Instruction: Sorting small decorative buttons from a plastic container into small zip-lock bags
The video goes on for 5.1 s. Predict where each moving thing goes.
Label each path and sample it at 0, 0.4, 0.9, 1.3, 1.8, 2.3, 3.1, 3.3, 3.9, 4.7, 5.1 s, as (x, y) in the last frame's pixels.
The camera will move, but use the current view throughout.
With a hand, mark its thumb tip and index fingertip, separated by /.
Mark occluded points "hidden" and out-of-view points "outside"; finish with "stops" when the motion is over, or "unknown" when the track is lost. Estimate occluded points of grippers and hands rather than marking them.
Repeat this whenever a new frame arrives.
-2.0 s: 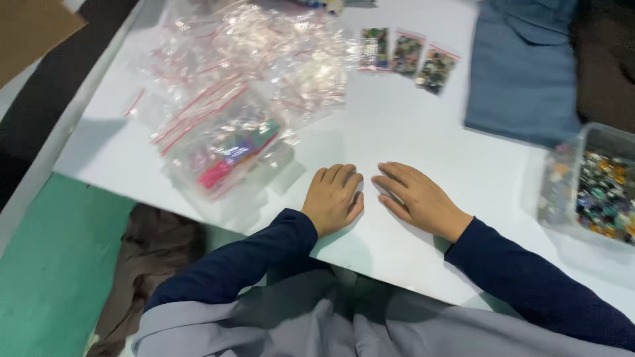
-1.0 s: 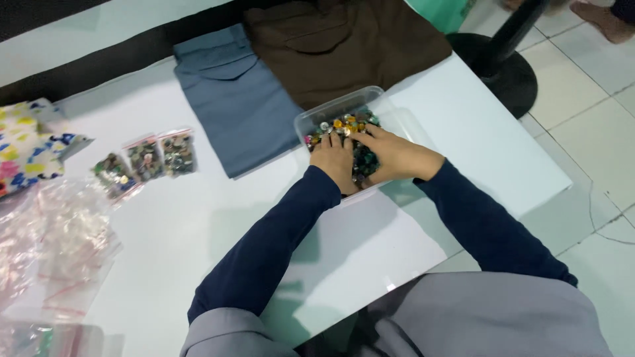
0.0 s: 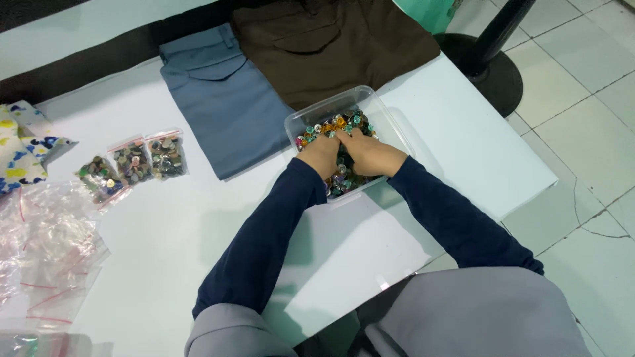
left hand: (331, 157)/(331, 146) (336, 142)/(338, 130) (329, 131)/(340, 126) (332, 136)/(340, 129) (321, 142)/(325, 133) (326, 150)/(325, 135) (317, 132)/(323, 133) (318, 142)/(319, 131) (321, 138)/(321, 137) (323, 139)/(322, 136) (325, 147)/(326, 135)
right hand: (361, 161)/(339, 132) (357, 152)/(344, 128) (349, 132)/(342, 122) (354, 132)/(342, 121) (347, 133)/(328, 125) (345, 126)/(338, 119) (354, 131)/(348, 124) (352, 121)/(346, 119) (354, 124)/(349, 121) stops

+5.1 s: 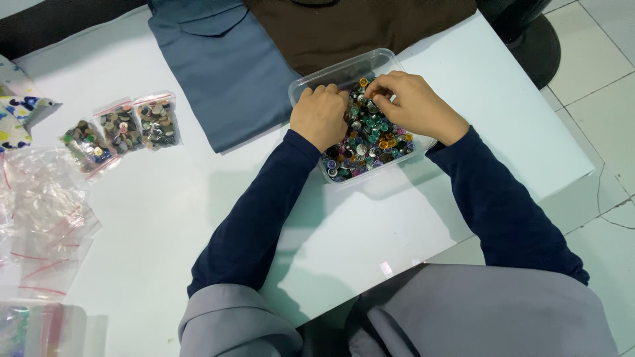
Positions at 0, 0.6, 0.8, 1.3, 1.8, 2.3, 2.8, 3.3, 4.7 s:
orange button: hidden hidden (366, 86) (271, 192) (266, 175) stops
left hand: (339, 118)/(340, 104) (353, 108)/(344, 105) (333, 95)/(327, 101) (235, 186)/(240, 172) (245, 194)/(243, 185) (245, 192)/(240, 183) (264, 206)/(248, 183) (309, 117)/(314, 117) (338, 90)/(329, 93)
right hand: (376, 97)/(371, 92) (374, 98)/(368, 96) (376, 92)/(363, 91) (272, 200)/(259, 185) (262, 179)/(265, 170) (262, 178)/(264, 170) (264, 198)/(256, 178) (356, 144)/(341, 133) (364, 107)/(355, 104)

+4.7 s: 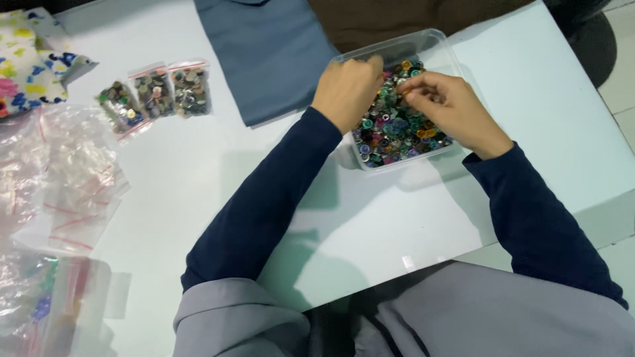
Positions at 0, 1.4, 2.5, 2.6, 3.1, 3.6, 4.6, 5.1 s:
left hand: (378, 75)/(369, 78) (226, 191)/(222, 182) (224, 190)/(220, 175) (225, 190)/(213, 171) (302, 147)/(292, 137) (370, 93)/(372, 84) (374, 96)/(377, 88) (371, 86)/(380, 90)
right hand: (407, 96)/(398, 92) (237, 182)/(242, 173) (268, 170)/(270, 162) (266, 171)/(267, 160) (345, 116)/(334, 85) (403, 86)/(388, 60) (416, 87)/(397, 83) (397, 104)/(397, 94)

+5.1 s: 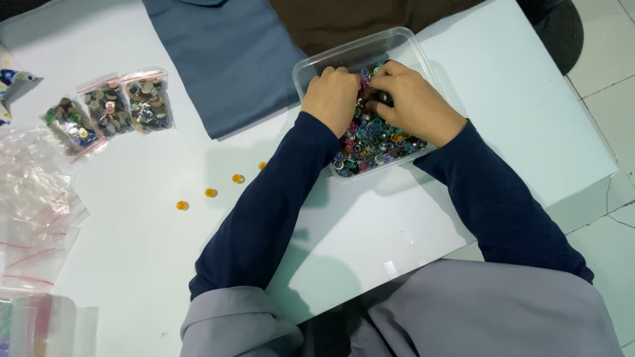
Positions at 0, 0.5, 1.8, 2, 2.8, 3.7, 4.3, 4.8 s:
orange button: hidden hidden (235, 197) (239, 193) (245, 185) hidden hidden hidden
left hand: (341, 88)/(351, 91) (327, 85)/(342, 94) (246, 197)/(237, 192) (254, 193)/(241, 183) (253, 187)/(254, 168) (267, 167)/(262, 148) (327, 109)/(332, 119) (331, 123)/(323, 111)
right hand: (369, 106)/(367, 96) (385, 86)/(377, 85) (272, 196)/(268, 189) (272, 182)/(266, 161) (266, 180)/(254, 170) (317, 150)/(292, 142) (371, 104)/(362, 113) (373, 86)/(359, 76)

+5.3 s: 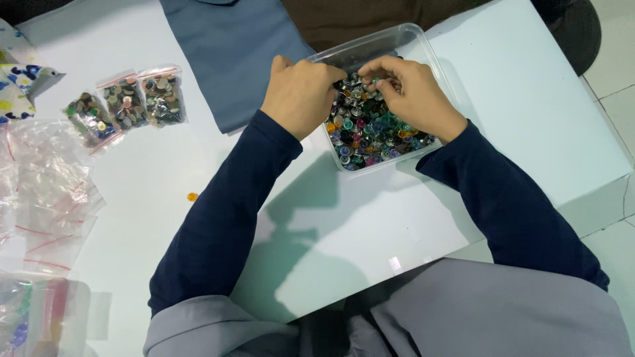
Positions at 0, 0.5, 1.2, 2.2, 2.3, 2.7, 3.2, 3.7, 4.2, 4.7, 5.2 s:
orange button: hidden hidden hidden (202, 181) (194, 191) (197, 195) (193, 197) stops
orange button: hidden hidden (377, 72) (273, 154) (263, 161) (227, 189) (229, 184) (226, 188) (222, 193) (224, 190) (226, 186)
left hand: (320, 84)/(327, 99) (335, 96)/(332, 111) (352, 84)/(336, 90) (212, 185)/(199, 178) (201, 192)/(193, 186) (205, 208)/(194, 200) (202, 213)/(198, 185) (204, 212)/(204, 191) (203, 218)/(196, 187) (199, 184)/(178, 159) (345, 87)/(354, 87)
right hand: (381, 82)/(361, 74) (369, 97)/(360, 89) (382, 69)/(369, 74) (317, 104)/(311, 105) (277, 144)/(268, 144) (236, 197)/(223, 185) (237, 206)/(229, 196) (238, 198)/(227, 192) (229, 199)/(216, 193) (310, 109)/(297, 81) (396, 80)/(370, 60)

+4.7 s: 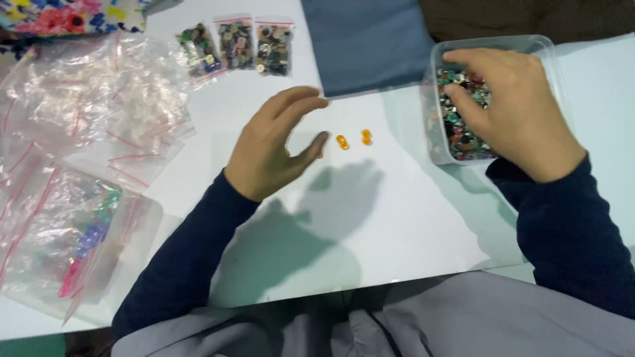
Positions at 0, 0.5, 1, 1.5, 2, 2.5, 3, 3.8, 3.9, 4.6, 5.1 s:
orange button: hidden hidden hidden hidden hidden hidden hidden hidden hidden (411, 94) (264, 152)
left hand: (327, 133)/(325, 103) (446, 84)/(453, 86) (438, 84)/(437, 86) (441, 85)/(449, 85) (442, 90)/(443, 96) (446, 92)/(442, 100) (470, 88)/(465, 97) (468, 102)/(468, 100) (462, 108)/(460, 102) (408, 80)/(406, 79) (249, 173)/(249, 156)
right hand: (448, 89)/(447, 59) (506, 88)/(483, 63) (475, 94)/(467, 82) (483, 88)/(471, 87) (498, 71)/(482, 63) (506, 80)/(484, 71) (494, 111)/(484, 107) (487, 119)/(495, 118) (487, 119)/(492, 117) (410, 96)/(414, 78) (263, 161)/(262, 155)

